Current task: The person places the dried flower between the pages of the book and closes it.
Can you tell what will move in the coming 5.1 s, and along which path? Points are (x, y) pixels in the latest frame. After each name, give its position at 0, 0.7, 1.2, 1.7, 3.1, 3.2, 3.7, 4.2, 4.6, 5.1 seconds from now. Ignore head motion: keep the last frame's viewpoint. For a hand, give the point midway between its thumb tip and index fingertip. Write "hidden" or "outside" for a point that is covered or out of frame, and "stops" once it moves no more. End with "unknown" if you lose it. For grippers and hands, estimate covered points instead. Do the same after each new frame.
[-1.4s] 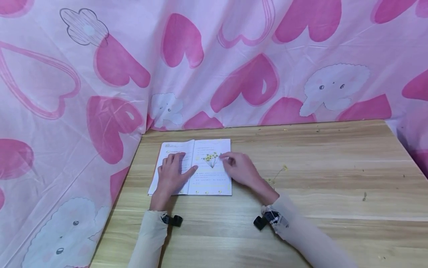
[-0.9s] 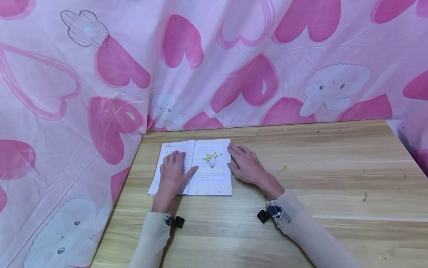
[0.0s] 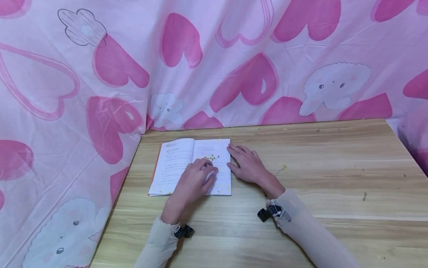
left hand: (217, 175) (225, 177) (216, 171) (199, 162) (161, 160) (162, 161) (169, 165) (185, 158) (191, 162) (191, 162)

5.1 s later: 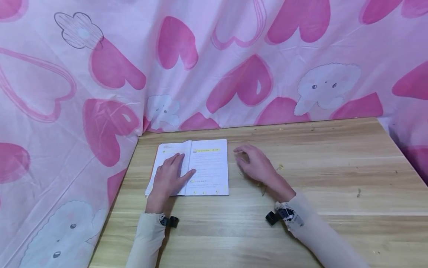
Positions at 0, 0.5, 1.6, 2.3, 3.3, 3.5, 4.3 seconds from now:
branched yellow dried flower sprig: (261, 187) (261, 187) (254, 173) (250, 169) (250, 173) (249, 174) (246, 169)
right hand: (236, 155) (258, 170) (256, 183) (258, 178) (264, 175) (265, 176) (258, 177)

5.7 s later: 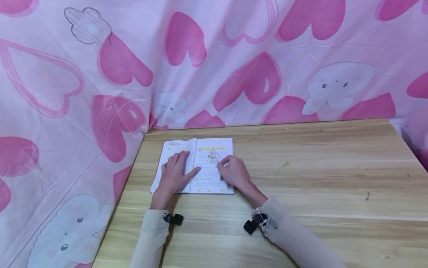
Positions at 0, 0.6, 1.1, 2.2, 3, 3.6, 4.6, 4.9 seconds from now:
left hand: (194, 160) (194, 160) (194, 160) (220, 176) (230, 176) (221, 167) (200, 156) (181, 155)
right hand: (220, 166) (213, 172) (215, 171) (228, 155) (235, 149) (233, 153) stops

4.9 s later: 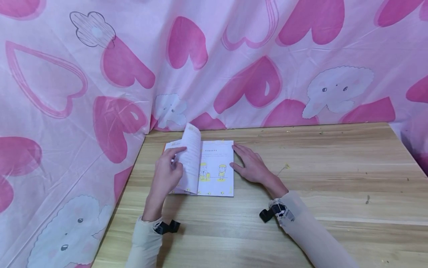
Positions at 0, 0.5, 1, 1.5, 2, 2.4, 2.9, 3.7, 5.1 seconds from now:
left hand: (181, 156) (169, 159) (172, 162) (175, 160) (188, 159) (192, 160) (192, 160) unknown
right hand: (232, 155) (231, 156) (231, 156) (231, 156) (231, 157) (234, 157) (252, 160) (281, 174) (276, 169)

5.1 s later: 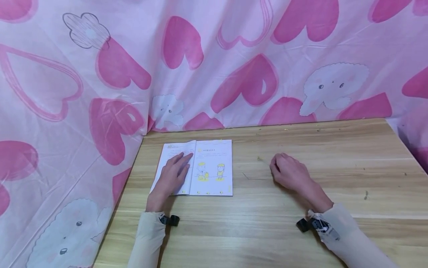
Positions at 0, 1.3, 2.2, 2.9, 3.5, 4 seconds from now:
right hand: (274, 167) (219, 165) (230, 153) stops

